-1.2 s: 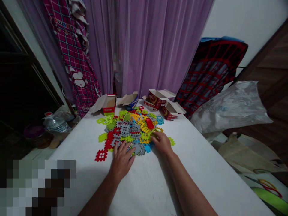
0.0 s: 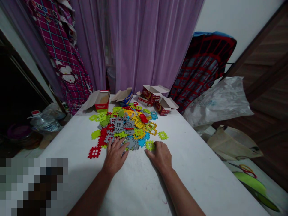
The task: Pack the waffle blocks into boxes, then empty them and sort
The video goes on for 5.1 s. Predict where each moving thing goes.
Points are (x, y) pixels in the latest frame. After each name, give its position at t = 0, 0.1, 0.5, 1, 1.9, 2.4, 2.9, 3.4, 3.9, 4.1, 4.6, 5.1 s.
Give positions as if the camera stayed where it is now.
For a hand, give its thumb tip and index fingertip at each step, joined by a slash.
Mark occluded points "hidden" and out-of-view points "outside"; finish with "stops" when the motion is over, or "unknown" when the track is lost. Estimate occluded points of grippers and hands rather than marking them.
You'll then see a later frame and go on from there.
lime green lattice waffle block: (150, 145) (151, 145) (152, 144) (153, 145) (163, 134) stops
right hand: (148, 150)/(153, 146) (148, 150)/(153, 146) (152, 148)/(156, 142) (153, 148)/(156, 143) (163, 137)/(169, 135) (162, 138)/(167, 135) (162, 138)/(167, 134) (163, 137)/(167, 134) (140, 137)/(139, 131) (139, 137)/(140, 133) (142, 137)/(145, 129) (140, 137)/(142, 132)

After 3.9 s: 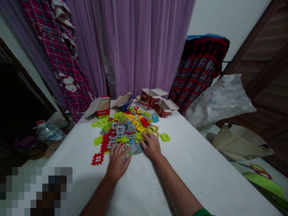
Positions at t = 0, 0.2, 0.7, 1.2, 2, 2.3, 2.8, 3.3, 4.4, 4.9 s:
lime green lattice waffle block: (140, 136) (140, 136) (143, 136) (141, 137) (152, 140) (156, 143) (156, 144) (165, 135) (165, 136) (166, 133)
right hand: (142, 140)/(141, 134) (141, 141)/(141, 136) (144, 140)/(147, 132) (142, 141)/(144, 136) (150, 142)/(154, 142) (156, 147)/(160, 147) (158, 148)/(161, 145) (166, 138)/(170, 137) (164, 140)/(170, 136) (165, 138)/(171, 134)

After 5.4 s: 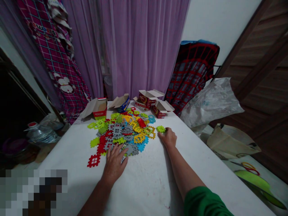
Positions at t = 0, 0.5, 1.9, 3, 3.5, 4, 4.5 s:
lime green lattice waffle block: (119, 140) (119, 140) (136, 139) (150, 141) (153, 143) stops
left hand: (125, 156)/(128, 149) (127, 157)/(128, 150) (139, 139)/(136, 140) (127, 145)/(129, 141) stops
right hand: (160, 133)/(166, 129) (165, 142)/(165, 139) (161, 146)/(158, 144) (150, 145)/(153, 141) (157, 148)/(156, 141) (158, 148)/(156, 139) (152, 146)/(153, 139)

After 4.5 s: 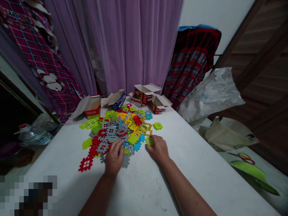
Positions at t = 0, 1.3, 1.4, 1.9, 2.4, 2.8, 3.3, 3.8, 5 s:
lime green lattice waffle block: (150, 142) (159, 125) stops
solid lime green waffle block: (133, 139) (133, 139) (133, 139) (133, 139) (133, 139) (133, 139) (133, 140) (141, 135) (149, 141)
right hand: (148, 145)/(150, 137) (158, 129)/(165, 125) (157, 127)/(164, 123) (157, 128)/(164, 123) (157, 128)/(164, 123) (158, 127)/(164, 123) (132, 146)/(135, 137) (147, 136)/(146, 139) (144, 133)/(147, 128)

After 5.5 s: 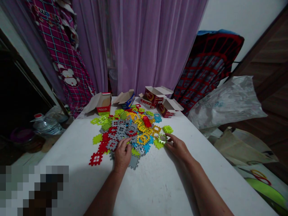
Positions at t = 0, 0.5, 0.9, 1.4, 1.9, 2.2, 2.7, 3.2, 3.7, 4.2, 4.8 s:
lime green open-frame waffle block: (162, 139) (172, 142) (179, 136) (178, 133) (178, 129) stops
solid lime green waffle block: (135, 152) (135, 152) (135, 152) (135, 152) (135, 152) (135, 152) (135, 152) (134, 154) (145, 144) (158, 143) (159, 143)
right hand: (166, 144)/(164, 135) (169, 144)/(174, 139) (184, 142)/(179, 132) (178, 137)/(184, 132) (179, 133)/(185, 128) (180, 133)/(185, 129) (176, 138)/(174, 145) (138, 154)/(137, 151) (151, 143)/(150, 143) (162, 144)/(163, 143) (158, 147)/(164, 145)

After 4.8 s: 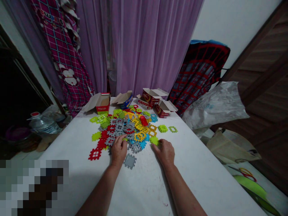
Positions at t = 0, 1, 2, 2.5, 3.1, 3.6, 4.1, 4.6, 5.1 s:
solid lime green waffle block: (154, 140) (169, 137) stops
solid lime green waffle block: hidden hidden hidden (123, 140) (122, 140) (132, 138) (146, 142) (148, 141) (149, 139)
left hand: (123, 141)/(127, 136) (124, 141)/(126, 136) (124, 140)/(126, 136) (111, 136)/(111, 131) (108, 139)/(111, 134) (118, 139)/(119, 136) stops
right hand: (153, 144)/(159, 142) (169, 141)/(173, 139) (170, 143)/(172, 142) (156, 141)/(154, 139) (123, 144)/(124, 142) (138, 142)/(137, 140) (149, 148)/(154, 144) (147, 146)/(152, 144) (149, 145)/(154, 141)

